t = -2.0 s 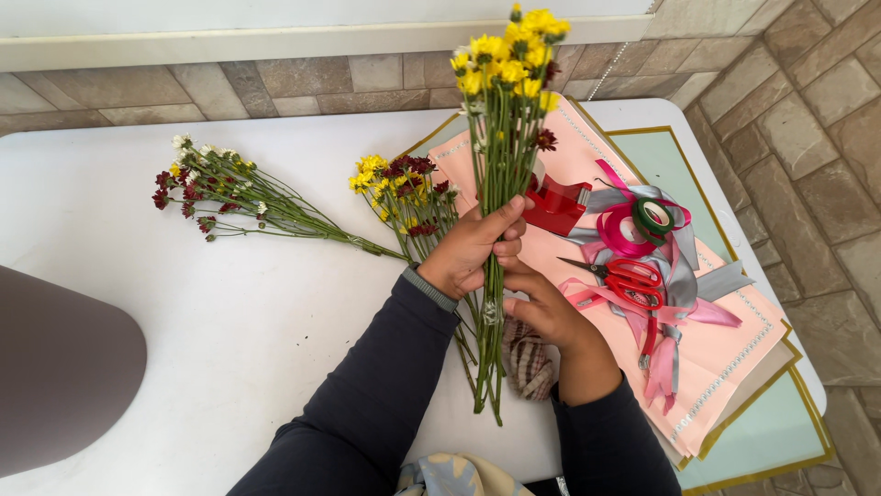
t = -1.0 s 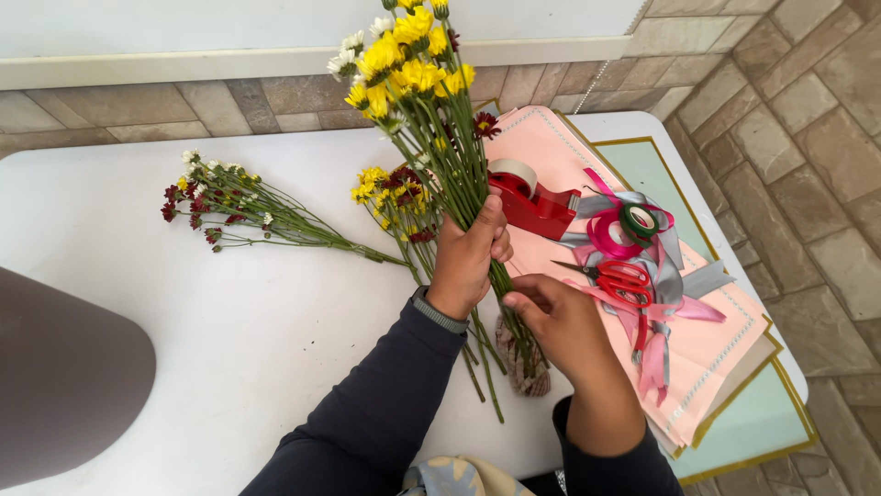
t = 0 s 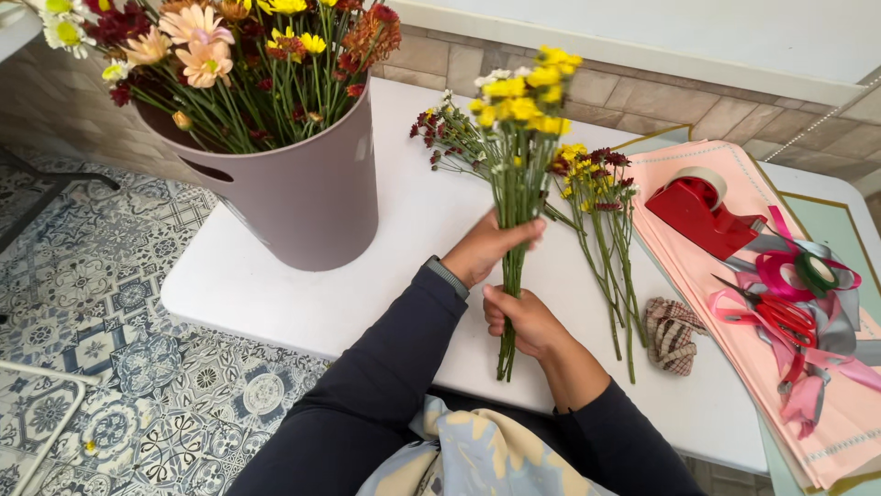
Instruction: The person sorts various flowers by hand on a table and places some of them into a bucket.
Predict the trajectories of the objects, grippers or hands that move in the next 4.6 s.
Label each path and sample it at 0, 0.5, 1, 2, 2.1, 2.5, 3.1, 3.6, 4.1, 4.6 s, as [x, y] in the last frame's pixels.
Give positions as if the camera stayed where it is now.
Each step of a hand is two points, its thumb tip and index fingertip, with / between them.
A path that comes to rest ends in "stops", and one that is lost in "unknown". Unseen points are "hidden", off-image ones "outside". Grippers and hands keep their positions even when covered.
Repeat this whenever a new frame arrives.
thick bunch of mostly yellow flowers: [518, 193] [498, 168] [478, 152] [461, 156] [455, 150] [457, 149] [463, 149] [463, 149] [467, 138] [478, 143]
slim bunch of yellow, maroon and white flowers: [606, 251] [606, 251] [606, 251] [606, 251] [606, 251] [606, 251] [604, 242] [629, 256] [664, 252] [653, 197]
bunch of small maroon and white flowers: [465, 147] [465, 147] [465, 147] [465, 147] [453, 126] [463, 126] [475, 128] [475, 128] [474, 121] [483, 130]
left hand: [545, 223]/[538, 210] [517, 165]/[489, 161] [484, 122]/[448, 146] [481, 166]/[441, 161] [474, 165]/[443, 160] [478, 172]/[458, 163] [524, 213]/[515, 196] [536, 176]/[528, 189] [553, 136]/[552, 153] [564, 149]/[573, 179]
right hand: [484, 283]/[495, 307] [537, 236]/[545, 242] [531, 178]/[538, 172] [504, 174]/[509, 155] [507, 166]/[510, 144] [515, 167]/[525, 146] [587, 272]/[640, 264] [624, 293]/[650, 285] [659, 299]/[665, 301] [631, 247]/[632, 239]

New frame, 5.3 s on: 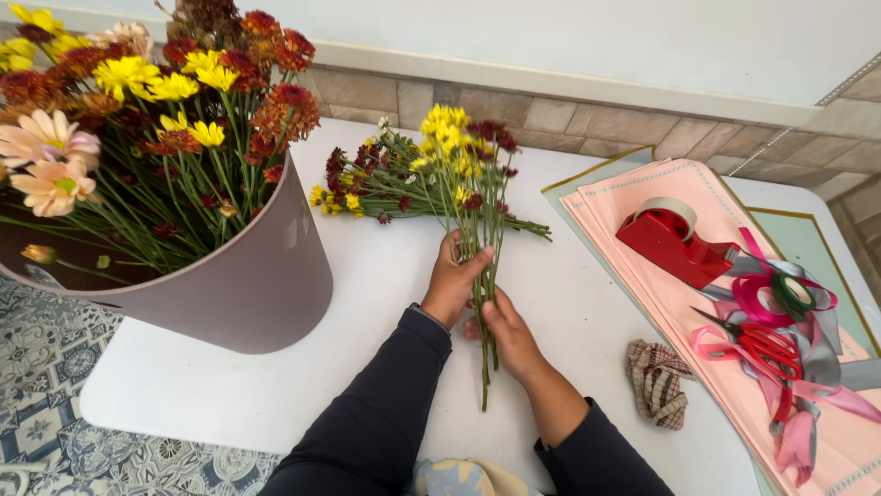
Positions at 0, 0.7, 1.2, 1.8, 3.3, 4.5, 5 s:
slim bunch of yellow, maroon and white flowers: [476, 234] [461, 229] [477, 233] [504, 239] [505, 264] [468, 254] [469, 243]
left hand: [491, 250]/[466, 232] [479, 234]/[458, 213] [480, 234]/[461, 205] [510, 257]/[485, 240] [501, 256]/[531, 256] [480, 238]/[478, 240] [481, 233]/[488, 238]
right hand: [487, 300]/[480, 282] [536, 282]/[521, 267] [505, 300]/[489, 291] [527, 288]/[521, 279] [524, 174]/[527, 184] [499, 350]/[508, 340] [497, 316]/[507, 310]

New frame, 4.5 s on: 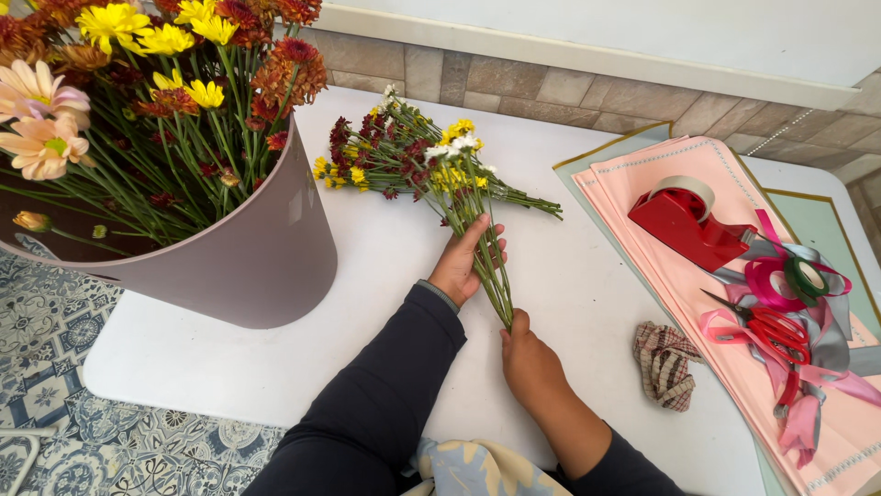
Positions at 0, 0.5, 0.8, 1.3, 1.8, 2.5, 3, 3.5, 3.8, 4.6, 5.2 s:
slim bunch of yellow, maroon and white flowers: [476, 234] [477, 222] [475, 227] [469, 227] [476, 215] [475, 214] [490, 231] [584, 201] [638, 204] [658, 199] [653, 197]
left hand: [489, 218]/[486, 220] [491, 212]/[497, 218] [505, 226]/[498, 225] [494, 229]/[504, 246] [509, 227]/[505, 233] [497, 218]/[505, 245] [505, 227]/[509, 252] [602, 197]/[608, 222] [653, 201]/[658, 226] [678, 199]/[681, 224] [670, 200]/[673, 224]
right hand: [507, 333]/[515, 322] [506, 298]/[515, 293] [507, 299]/[518, 293] [505, 301]/[515, 294] [512, 299]/[513, 313] [512, 295]/[504, 309] [515, 296]/[504, 315] [739, 214]/[738, 209] [739, 220]/[732, 227] [751, 249]/[752, 259] [755, 265]/[757, 268]

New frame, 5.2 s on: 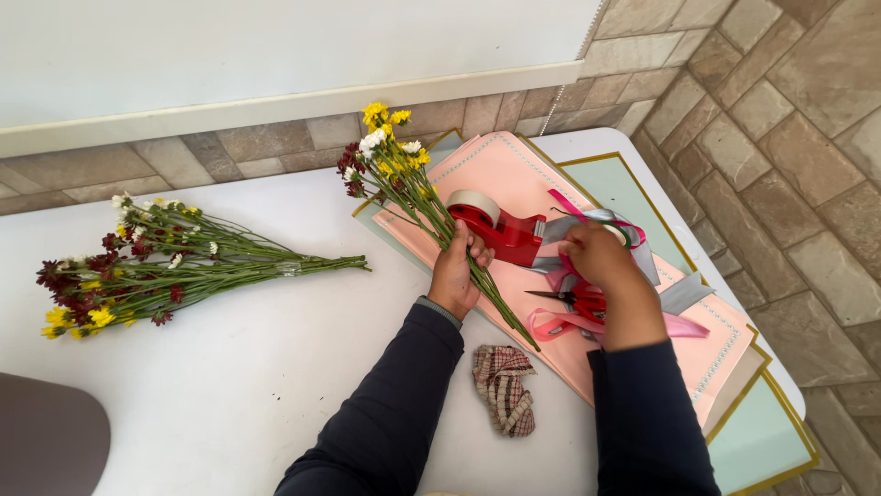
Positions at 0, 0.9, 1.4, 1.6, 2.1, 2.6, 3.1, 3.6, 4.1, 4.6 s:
slim bunch of yellow, maroon and white flowers: [440, 223] [395, 231] [397, 235] [392, 236] [354, 231] [360, 226] [398, 226] [372, 220] [281, 275] [214, 254]
left hand: [456, 221]/[469, 242] [419, 229]/[425, 253] [414, 231]/[425, 253] [412, 233]/[424, 254] [375, 223]/[394, 242] [376, 218]/[395, 241] [420, 228]/[431, 253] [399, 222]/[410, 243] [309, 260]/[308, 255] [148, 274]/[160, 271]
right hand: [561, 248]/[565, 250] [441, 307]/[454, 304] [441, 306]/[450, 299] [441, 306]/[451, 298] [461, 266]/[461, 255] [414, 282]/[413, 297] [418, 302]/[421, 320] [415, 295]/[435, 285] [368, 324]/[384, 302] [309, 248]/[310, 225]

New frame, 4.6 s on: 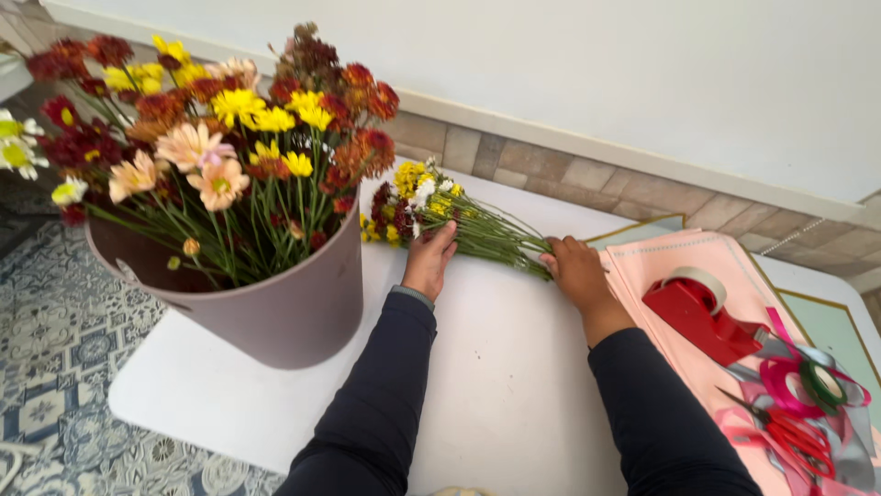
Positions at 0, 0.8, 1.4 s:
slim bunch of yellow, maroon and white flowers: [482, 227] [472, 210] [481, 198]
left hand: [456, 221]/[445, 223] [454, 228]/[427, 240] [479, 245]/[443, 241]
right hand: [542, 256]/[548, 239] [518, 250]/[534, 230] [532, 240]/[546, 203]

